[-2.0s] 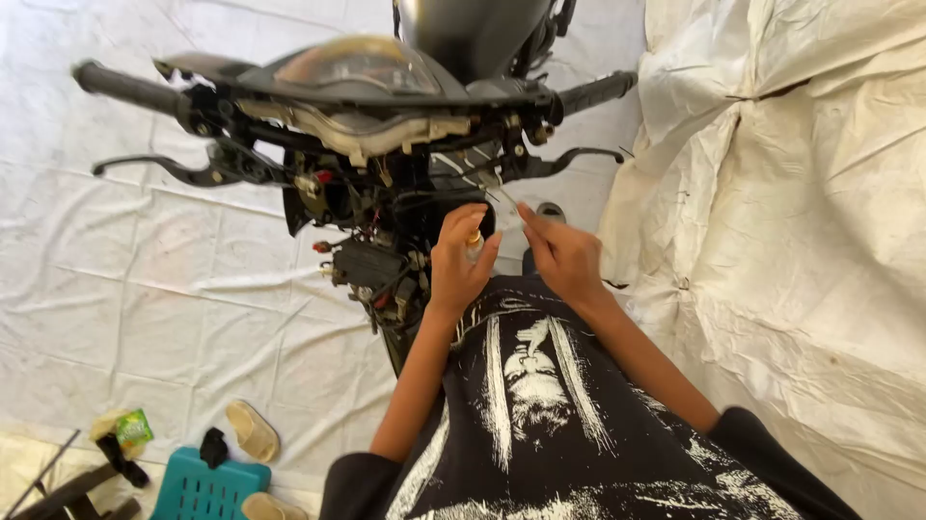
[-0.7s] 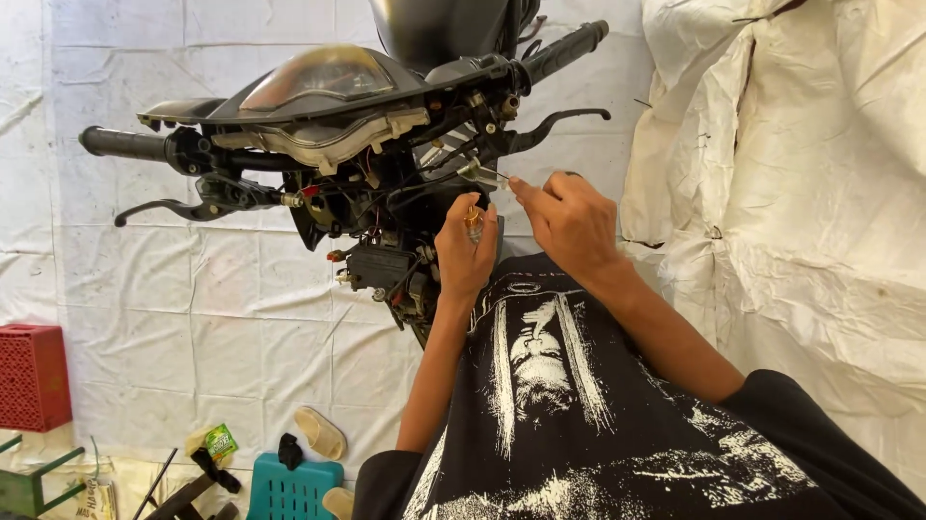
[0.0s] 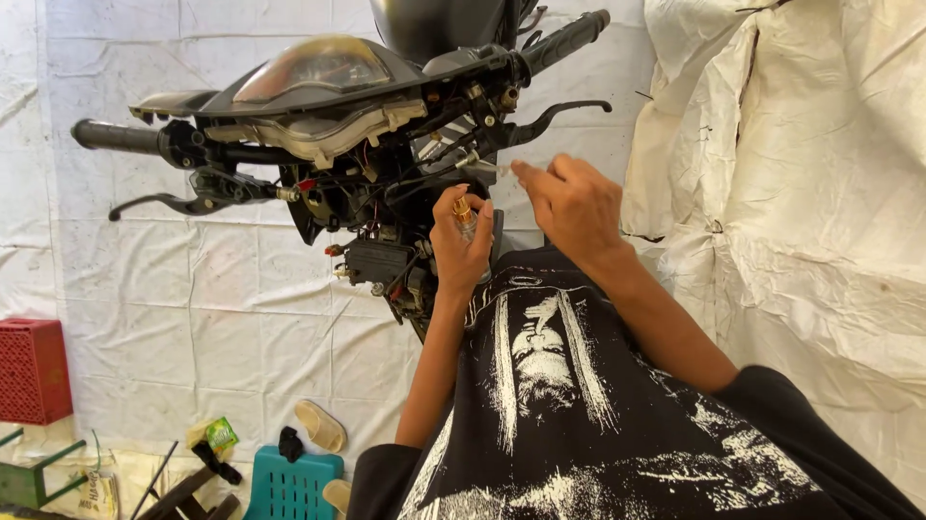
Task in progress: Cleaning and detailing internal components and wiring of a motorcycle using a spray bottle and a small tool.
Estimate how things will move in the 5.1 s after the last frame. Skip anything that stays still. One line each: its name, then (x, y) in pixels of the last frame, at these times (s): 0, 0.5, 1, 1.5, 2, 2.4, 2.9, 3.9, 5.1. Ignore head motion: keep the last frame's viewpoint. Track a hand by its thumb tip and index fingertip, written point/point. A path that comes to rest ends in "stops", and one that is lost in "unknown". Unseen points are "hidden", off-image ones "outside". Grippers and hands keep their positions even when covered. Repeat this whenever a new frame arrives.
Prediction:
small clear spray bottle with gold nozzle: (466, 220) (436, 220) (433, 222) (436, 222) (434, 224) (430, 237) (493, 271) (477, 233) (421, 296)
clear-handled toothbrush: (499, 166) (496, 171) (497, 171) (488, 177) (488, 162) (481, 163) (507, 151) (586, 164) (457, 234)
left hand: (485, 205)/(464, 186) (455, 203)/(434, 188) (448, 204)/(431, 187) (454, 204)/(436, 185) (449, 207)/(433, 188) (446, 217)/(419, 204) (508, 251)/(463, 229) (486, 216)/(458, 200) (437, 287)/(416, 260)
right hand: (524, 169)/(518, 170) (522, 172)/(512, 170) (520, 166)/(512, 168) (515, 180)/(510, 179) (504, 163)/(503, 156) (497, 161)/(498, 156) (520, 146)/(518, 137) (603, 164)/(600, 157) (482, 229)/(479, 230)

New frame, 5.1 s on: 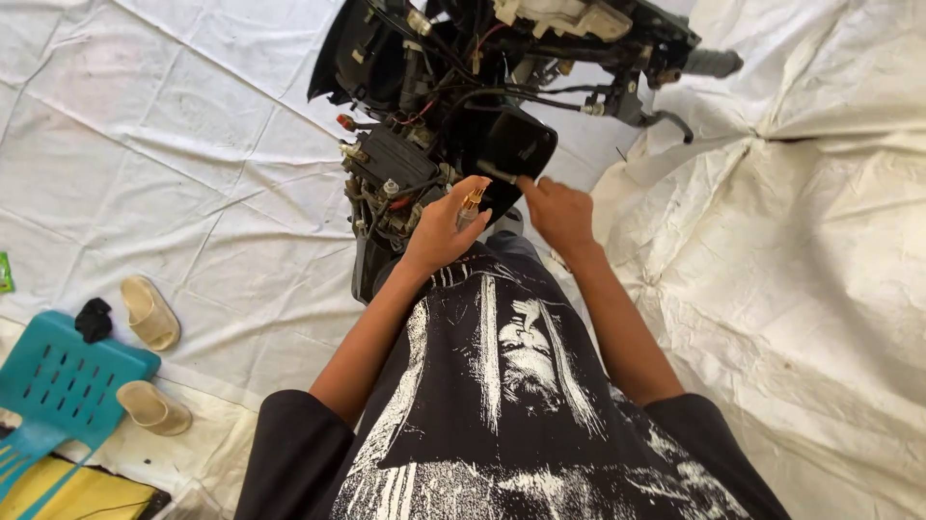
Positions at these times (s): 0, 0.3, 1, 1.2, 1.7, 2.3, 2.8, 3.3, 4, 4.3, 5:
small clear spray bottle with gold nozzle: (467, 212) (450, 223) (440, 222) (438, 225) (446, 220) (450, 220) (462, 212) (478, 218) (496, 241) (509, 247) (482, 244)
clear-handled toothbrush: (502, 175) (493, 179) (475, 184) (524, 151) (501, 187) (498, 196) (547, 172) (531, 179) (566, 158) (565, 163) (550, 174)
left hand: (488, 212)/(487, 175) (470, 231)/(471, 192) (461, 227)/(460, 190) (460, 234)/(456, 196) (465, 226)/(466, 193) (469, 230)/(469, 199) (485, 218)/(478, 183) (503, 219)/(487, 183) (519, 238)/(499, 206) (532, 244)/(512, 213) (505, 247)/(500, 212)
right hand: (531, 183)/(525, 182) (518, 192)/(512, 189) (498, 195)/(498, 203) (539, 175)/(544, 201) (517, 201)/(520, 211) (522, 208)/(521, 217) (569, 186)/(570, 205) (551, 192)/(549, 181) (586, 177)/(577, 166) (586, 185)/(584, 185) (563, 191)/(567, 189)

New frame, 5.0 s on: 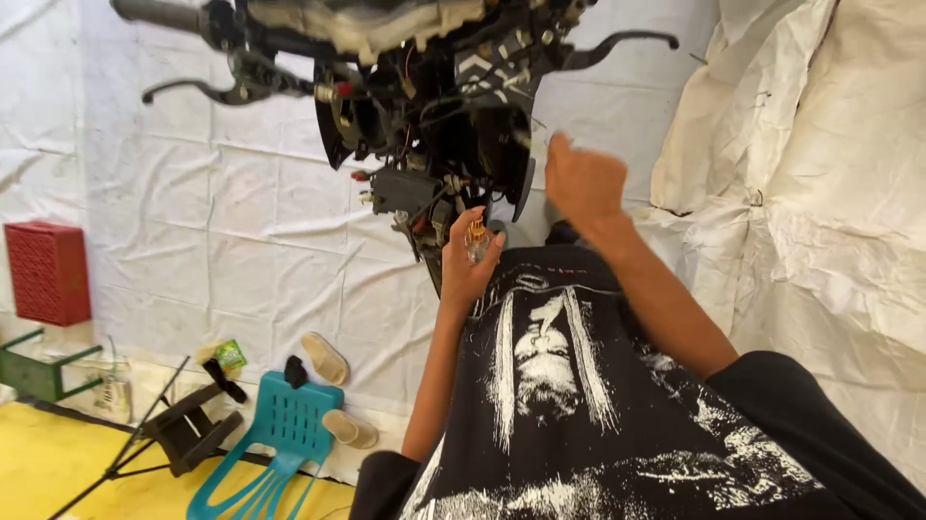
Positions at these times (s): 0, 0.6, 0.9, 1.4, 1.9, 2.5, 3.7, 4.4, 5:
small clear spray bottle with gold nozzle: (476, 243) (446, 247) (440, 245) (439, 255) (433, 252) (429, 270) (420, 272) (422, 265) (412, 265)
clear-handled toothbrush: (538, 146) (524, 209) (527, 211) (525, 213) (540, 148) (535, 150) (539, 152) (515, 148) (513, 131)
left hand: (501, 237)/(481, 208) (470, 247)/(458, 219) (462, 247)/(451, 217) (458, 259)/(450, 230) (453, 259)/(446, 226) (448, 273)/(440, 243) (441, 274)/(430, 244) (441, 267)/(431, 238) (434, 268)/(421, 236)
right hand: (558, 156)/(562, 152) (542, 213)/(546, 214) (542, 217)/(549, 223) (546, 221)/(553, 228) (559, 157)/(573, 169) (533, 173)/(542, 185) (553, 164)/(573, 181) (533, 166)/(551, 175) (536, 146)/(532, 144)

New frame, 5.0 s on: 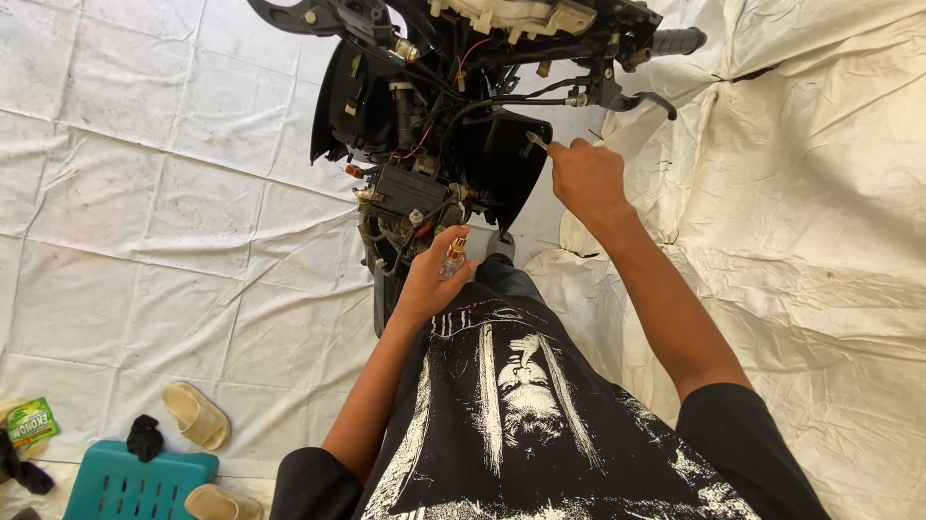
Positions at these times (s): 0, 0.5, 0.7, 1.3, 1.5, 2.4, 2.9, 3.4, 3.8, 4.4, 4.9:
small clear spray bottle with gold nozzle: (451, 260) (448, 261) (450, 260) (449, 262) (455, 263) (473, 262) (503, 241) (522, 242) (524, 249) (534, 248) (523, 261)
clear-handled toothbrush: (541, 143) (530, 136) (532, 143) (535, 145) (528, 156) (522, 165) (506, 180) (498, 190) (499, 189) (499, 168) (479, 192)
left hand: (474, 265)/(469, 228) (470, 266)/(463, 231) (470, 266)/(464, 232) (467, 265)/(464, 232) (475, 266)/(472, 233) (495, 262)/(481, 229) (526, 235)/(504, 207) (541, 233)/(514, 210) (541, 236)/(511, 216) (551, 235)/(521, 214) (541, 249)/(510, 229)
right hand: (563, 160)/(557, 157) (558, 149)/(555, 155) (557, 158)/(556, 166) (557, 154)/(551, 153) (550, 181)/(539, 175) (553, 184)/(543, 176) (533, 188)/(524, 190) (527, 197)/(513, 195) (526, 199)/(518, 197) (524, 181)/(517, 179) (509, 209)/(495, 202)

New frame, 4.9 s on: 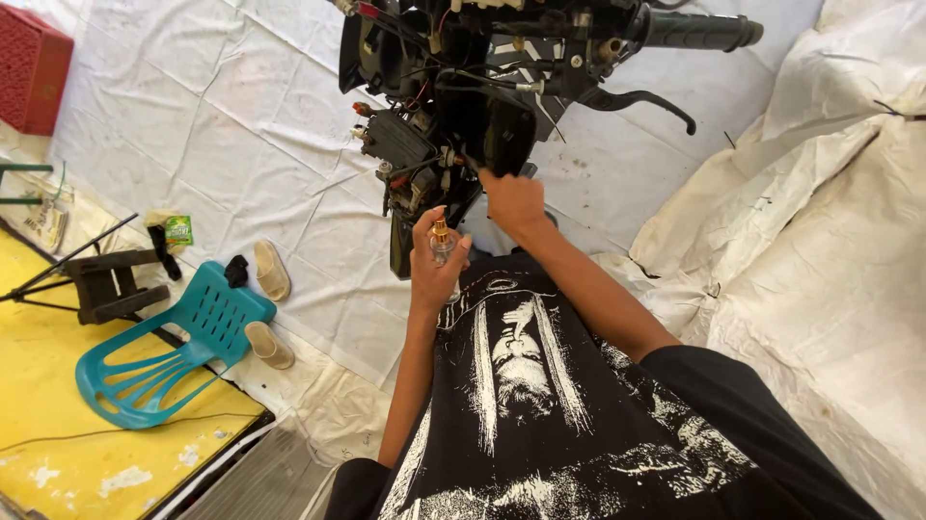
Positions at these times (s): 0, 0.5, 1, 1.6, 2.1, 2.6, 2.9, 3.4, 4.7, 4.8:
small clear spray bottle with gold nozzle: (441, 244) (392, 260) (272, 267) (371, 169) (380, 165) (379, 157) (382, 157) (379, 150) (377, 161) (374, 165)
clear-handled toothbrush: (475, 166) (489, 137) (459, 191) (475, 190) (453, 150) (454, 161) (452, 165) (422, 145) (433, 146) (432, 140)
left hand: (467, 239)/(440, 209) (415, 256)/(392, 228) (293, 270)/(278, 242) (383, 173)/(381, 141) (396, 164)/(395, 134) (394, 156)/(396, 130) (396, 154)/(399, 128) (391, 148)/(392, 120) (394, 159)/(393, 132) (398, 172)/(392, 138)
right hand: (500, 192)/(489, 181) (503, 163)/(510, 163) (459, 215)/(463, 210) (471, 214)/(473, 207) (460, 175)/(459, 165) (457, 186)/(457, 176) (457, 189)/(457, 178) (440, 159)/(438, 150) (450, 157)/(454, 155) (449, 149)/(453, 151)

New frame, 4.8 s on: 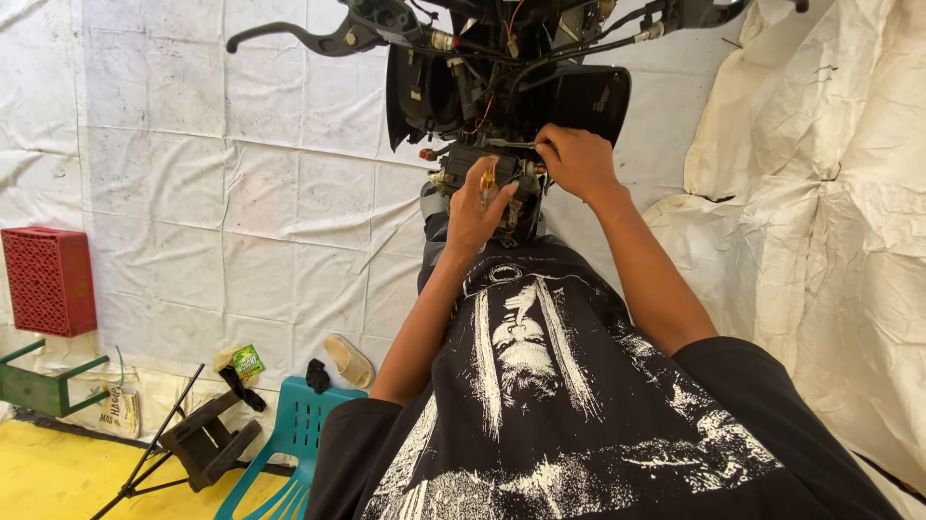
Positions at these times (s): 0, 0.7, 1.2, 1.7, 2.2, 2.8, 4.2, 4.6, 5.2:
small clear spray bottle with gold nozzle: (486, 188) (465, 223) (462, 224) (470, 225) (462, 224) (454, 217) (459, 221) (452, 220) (464, 219)
clear-handled toothbrush: (517, 144) (516, 153) (513, 150) (518, 149) (490, 139) (517, 147) (519, 137) (515, 145) (511, 137)
left hand: (513, 184)/(496, 153) (492, 220)/(462, 185) (485, 217)/(470, 192) (497, 222)/(486, 201) (486, 220)/(477, 198) (480, 212)/(470, 194) (487, 215)/(478, 199) stops
right hand: (539, 145)/(541, 145) (538, 156)/(546, 167) (539, 149)/(541, 157) (541, 150)/(549, 160) (510, 141)/(510, 132) (544, 146)/(544, 151) (537, 146)/(541, 160) (533, 148)/(537, 168) (534, 142)/(541, 149)

